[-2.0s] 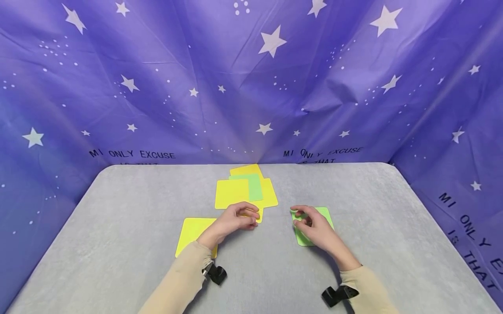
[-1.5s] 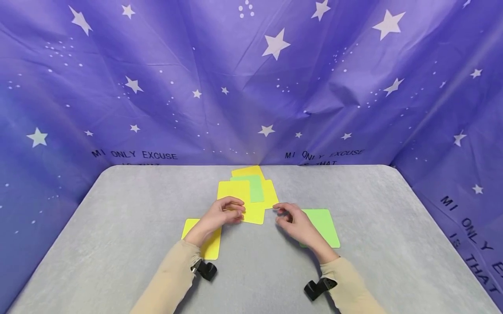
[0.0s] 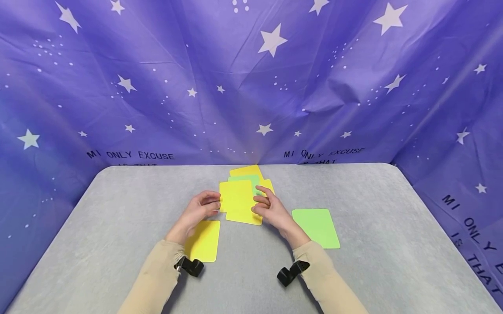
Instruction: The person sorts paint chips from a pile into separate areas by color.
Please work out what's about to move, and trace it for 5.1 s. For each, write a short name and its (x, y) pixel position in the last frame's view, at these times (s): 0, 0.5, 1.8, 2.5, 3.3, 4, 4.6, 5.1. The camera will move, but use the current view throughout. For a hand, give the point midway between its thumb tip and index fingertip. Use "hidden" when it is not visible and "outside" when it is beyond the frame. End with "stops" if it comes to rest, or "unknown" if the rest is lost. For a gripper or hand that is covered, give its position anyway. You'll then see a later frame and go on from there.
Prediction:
yellow paint chip: (236, 196) (241, 202) (240, 220) (223, 228) (206, 236) (196, 244) (195, 249) (200, 248)
left hand: (222, 201) (225, 204) (224, 221) (207, 227) (191, 232) (185, 236) (183, 235) (194, 230)
right hand: (258, 199) (260, 206) (259, 225) (241, 230) (227, 234) (219, 241) (222, 241) (233, 235)

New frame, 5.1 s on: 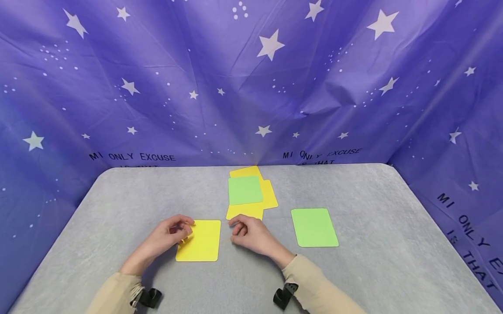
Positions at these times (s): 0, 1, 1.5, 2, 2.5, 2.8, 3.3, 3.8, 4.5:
green paint chip: (245, 190) (245, 190) (245, 190) (248, 192) (250, 198) (254, 201) (263, 205) (276, 210) (290, 219)
left hand: (195, 229) (223, 211) (232, 197) (235, 196) (238, 202) (242, 205) (252, 211) (264, 215) (278, 221)
right hand: (233, 234) (262, 206) (263, 195) (266, 192) (268, 200) (272, 202) (282, 206) (294, 211) (310, 220)

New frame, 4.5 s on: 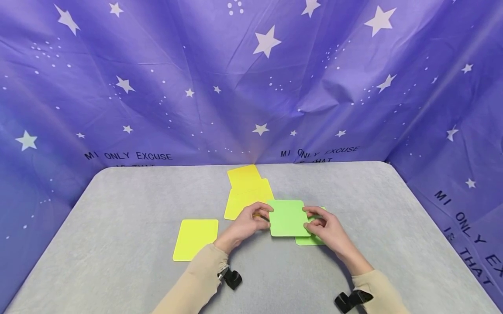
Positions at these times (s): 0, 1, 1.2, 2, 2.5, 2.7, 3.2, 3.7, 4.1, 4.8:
green paint chip: (288, 218) (307, 223) (308, 223) (302, 228) stops
left hand: (276, 220) (297, 226) (297, 227) (293, 228) (279, 221) (275, 219) (260, 207) (242, 194) (235, 187) (236, 187)
right hand: (308, 218) (327, 224) (327, 226) (323, 221) (309, 213) (303, 210) (291, 203) (277, 191) (267, 181) (260, 180)

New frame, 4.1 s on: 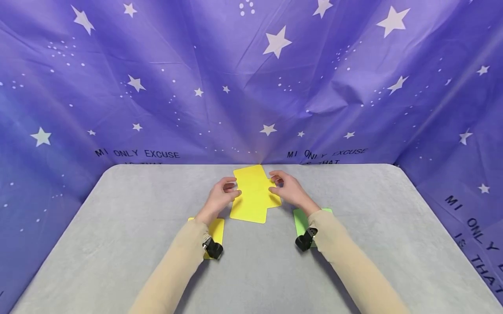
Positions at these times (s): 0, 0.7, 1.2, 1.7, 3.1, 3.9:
yellow paint chip: (251, 178) (251, 180) (251, 185) (256, 191) (252, 211) (235, 222)
left hand: (241, 187) (242, 186) (243, 189) (246, 194) (240, 212) (222, 223)
right hand: (273, 182) (266, 180) (268, 186) (272, 192) (270, 216) (254, 225)

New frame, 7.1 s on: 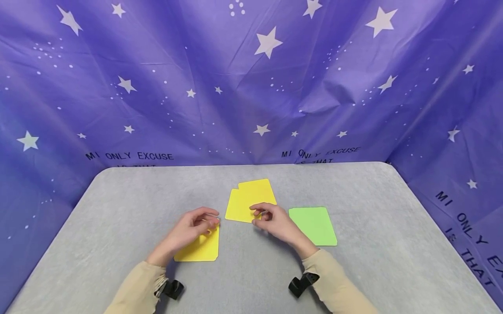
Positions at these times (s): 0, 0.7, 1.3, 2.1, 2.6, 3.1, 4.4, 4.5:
yellow paint chip: (257, 193) (257, 193) (256, 193) (259, 198) (260, 197) (258, 201) (234, 215) (232, 216)
left hand: (219, 221) (239, 205) (246, 199) (246, 199) (246, 199) (245, 204) (219, 219) (216, 221)
right hand: (255, 217) (273, 201) (275, 194) (274, 196) (276, 198) (276, 204) (251, 217) (248, 219)

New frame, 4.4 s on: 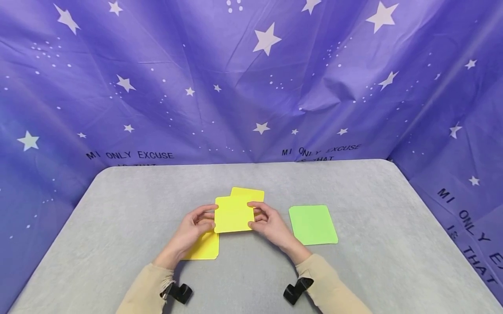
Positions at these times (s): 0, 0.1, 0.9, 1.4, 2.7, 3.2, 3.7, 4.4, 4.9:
yellow paint chip: (234, 214) (232, 215) (218, 225) (205, 231) (202, 239) stops
left hand: (219, 218) (216, 219) (203, 227) (189, 233) (192, 227) (207, 222) (219, 212) (228, 203) (229, 204)
right hand: (251, 215) (248, 217) (237, 226) (224, 231) (231, 232) (246, 222) (258, 214) (265, 206) (268, 205)

